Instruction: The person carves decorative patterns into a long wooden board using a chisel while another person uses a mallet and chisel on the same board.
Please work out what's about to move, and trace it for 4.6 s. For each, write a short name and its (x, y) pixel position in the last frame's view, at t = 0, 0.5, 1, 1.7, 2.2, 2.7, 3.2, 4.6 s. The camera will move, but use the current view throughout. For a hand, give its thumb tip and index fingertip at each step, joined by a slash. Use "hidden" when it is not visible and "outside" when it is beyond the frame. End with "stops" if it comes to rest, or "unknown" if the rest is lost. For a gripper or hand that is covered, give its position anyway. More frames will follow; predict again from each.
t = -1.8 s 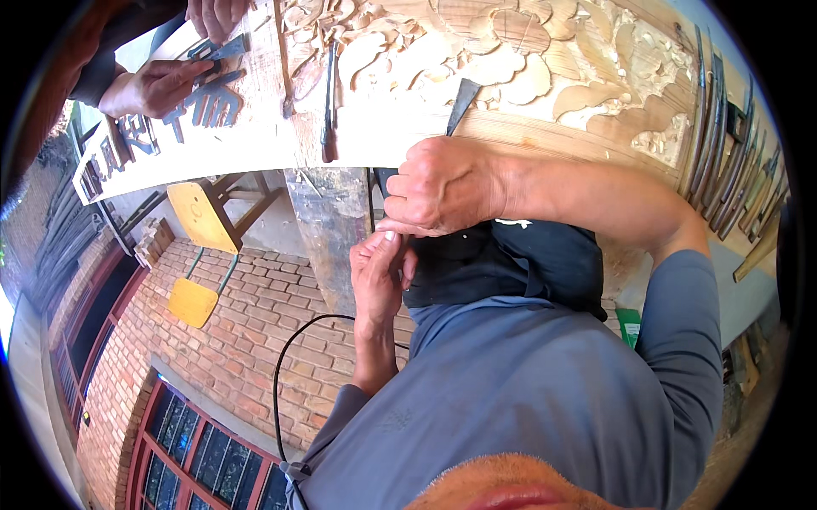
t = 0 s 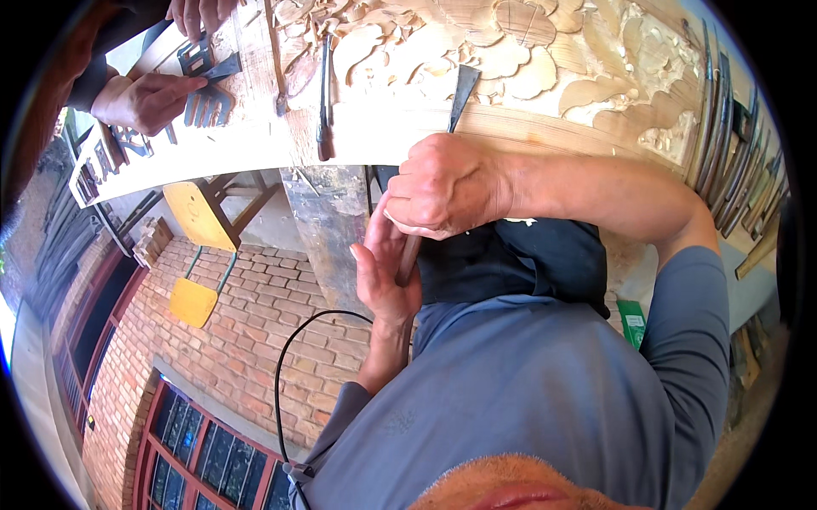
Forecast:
wide-blade chisel with brown wooden handle: (438, 170) (433, 164) (429, 152) (450, 174) (452, 171) (447, 167) (457, 153) (441, 166)
left hand: (339, 245)/(391, 190) (330, 229)/(382, 182) (320, 214)/(372, 172) (358, 244)/(398, 191) (362, 239)/(401, 191) (349, 220)/(401, 184) (360, 201)/(420, 177) (351, 215)/(401, 186)
right hand: (399, 214)/(426, 205) (393, 205)/(412, 201) (384, 191)/(401, 189) (408, 222)/(429, 216) (409, 217)/(437, 213) (408, 201)/(426, 202) (412, 195)/(433, 198) (398, 209)/(414, 205)

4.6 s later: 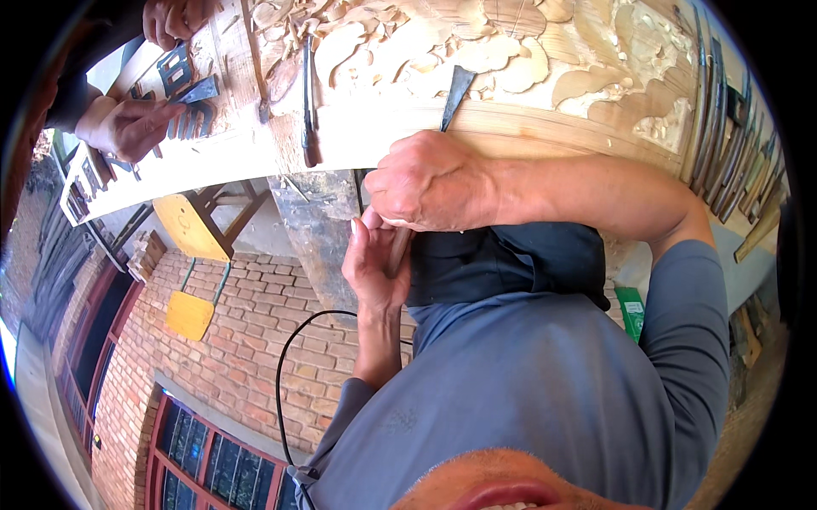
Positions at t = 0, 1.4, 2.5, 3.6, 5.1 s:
wide-blade chisel with brown wooden handle: (431, 166) (455, 173) (457, 160) (496, 158) (527, 167)
left hand: (343, 221)/(392, 189) (370, 235)/(420, 208) (364, 235)/(427, 201) (400, 234)/(448, 214) (531, 156)/(522, 117)
right hand: (390, 213)/(406, 208) (410, 226)/(436, 217) (414, 216)/(437, 208) (434, 220)/(459, 215) (551, 214)/(518, 198)

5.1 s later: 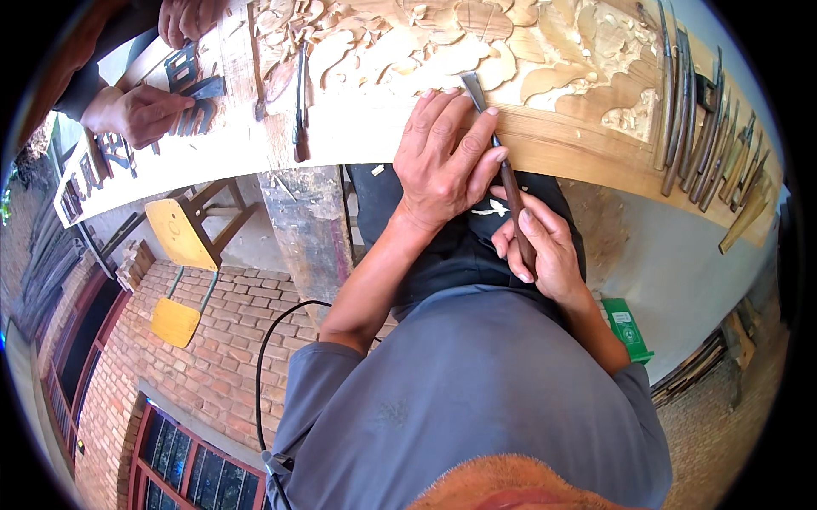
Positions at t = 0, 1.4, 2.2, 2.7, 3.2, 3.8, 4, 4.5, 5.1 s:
wide-blade chisel with brown wooden handle: (500, 162) (505, 150) (505, 155) (497, 148) (550, 140) (483, 152) (452, 166) (435, 165) (435, 165)
left hand: (504, 151)/(494, 114) (496, 136)/(482, 101) (503, 147)/(482, 108) (491, 134)/(477, 99) (494, 145)/(474, 97) (454, 230)/(422, 185) (442, 247)/(429, 212) (414, 244)/(436, 239) (410, 240)/(439, 237)
right hand: (526, 206)/(494, 195) (524, 200)/(505, 181) (526, 207)/(504, 191) (513, 197)/(492, 185) (546, 198)/(518, 199) (458, 212)/(455, 211) (440, 236)/(458, 233) (383, 228)/(419, 202) (388, 202)/(424, 193)

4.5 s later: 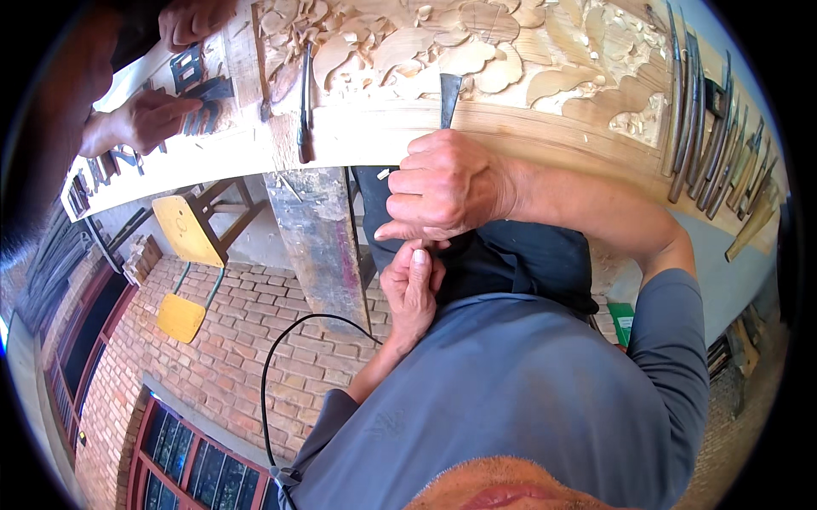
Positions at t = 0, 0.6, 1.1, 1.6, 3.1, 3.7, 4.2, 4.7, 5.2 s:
wide-blade chisel with brown wooden handle: (440, 166) (441, 166) (440, 164) (440, 159) (439, 157) (430, 159) (430, 149) stops
left hand: (418, 245)/(441, 240) (415, 241)/(444, 238) (414, 235)/(443, 236) (414, 227)/(441, 231) (412, 227)/(441, 235) (401, 225)/(431, 228) (397, 211)/(426, 218) (402, 224)/(426, 248) (401, 222)/(434, 225)
right hand: (387, 229)/(424, 204) (392, 202)/(429, 194) (401, 196)/(427, 190) (410, 207)/(424, 199) (392, 200)/(420, 196) (391, 205)/(413, 197) (387, 188)/(404, 184) (394, 201)/(412, 192) (398, 194)/(412, 187)

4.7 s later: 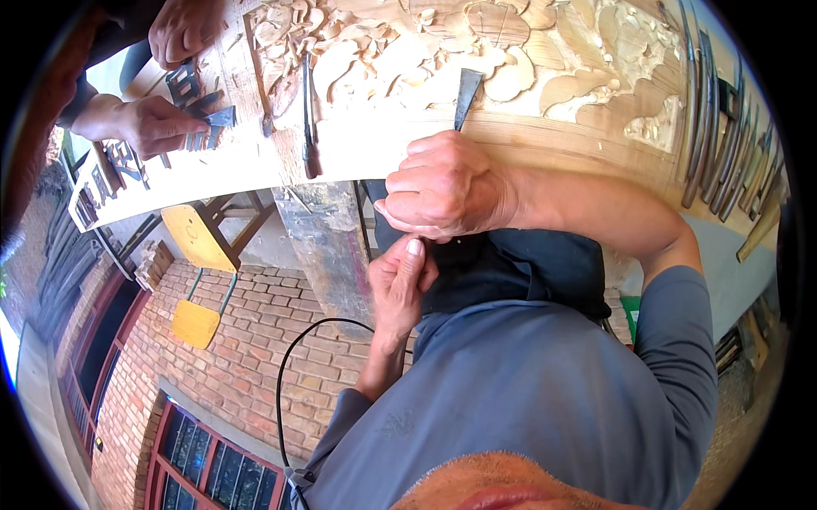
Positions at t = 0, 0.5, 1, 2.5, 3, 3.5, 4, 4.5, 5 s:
wide-blade chisel with brown wooden handle: (446, 166) (443, 161) (447, 153) (602, 151) (538, 160) (543, 145) (541, 140) (530, 148) (548, 140)
left hand: (414, 239)/(439, 261) (413, 236)/(447, 237) (417, 220)/(447, 223) (586, 258)/(573, 227) (516, 154)/(541, 123) (513, 142)/(542, 104) (515, 139)/(532, 93) (518, 146)/(529, 111) (517, 145)/(543, 100)
right hand: (406, 217)/(423, 207) (409, 209)/(423, 202) (404, 195)/(420, 189) (588, 212)/(569, 200) (558, 221)/(553, 183) (579, 229)/(576, 188) (578, 222)/(573, 180) (566, 233)/(565, 198) (584, 225)/(583, 186)

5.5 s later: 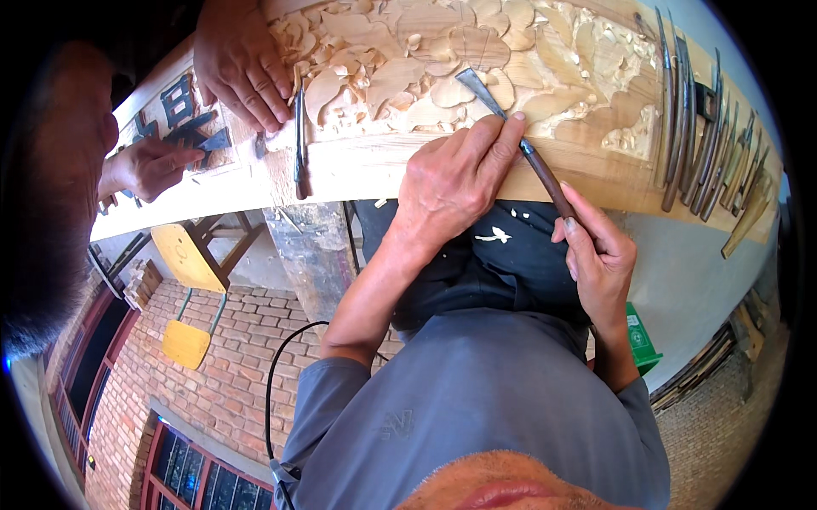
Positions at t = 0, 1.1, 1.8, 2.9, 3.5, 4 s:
wide-blade chisel with brown wooden handle: (525, 148) (559, 160) (541, 130) (748, 204) (733, 162) (707, 167)
left hand: (507, 156)/(521, 117) (469, 121)/(458, 78) (483, 140)/(494, 112) (486, 217)/(483, 211) (485, 212)/(480, 210) (499, 146)/(494, 121)
right hand: (568, 224)/(565, 186) (583, 237)/(588, 202) (598, 188)/(593, 153) (743, 250)/(755, 229) (745, 203)/(742, 186) (699, 229)/(692, 220)

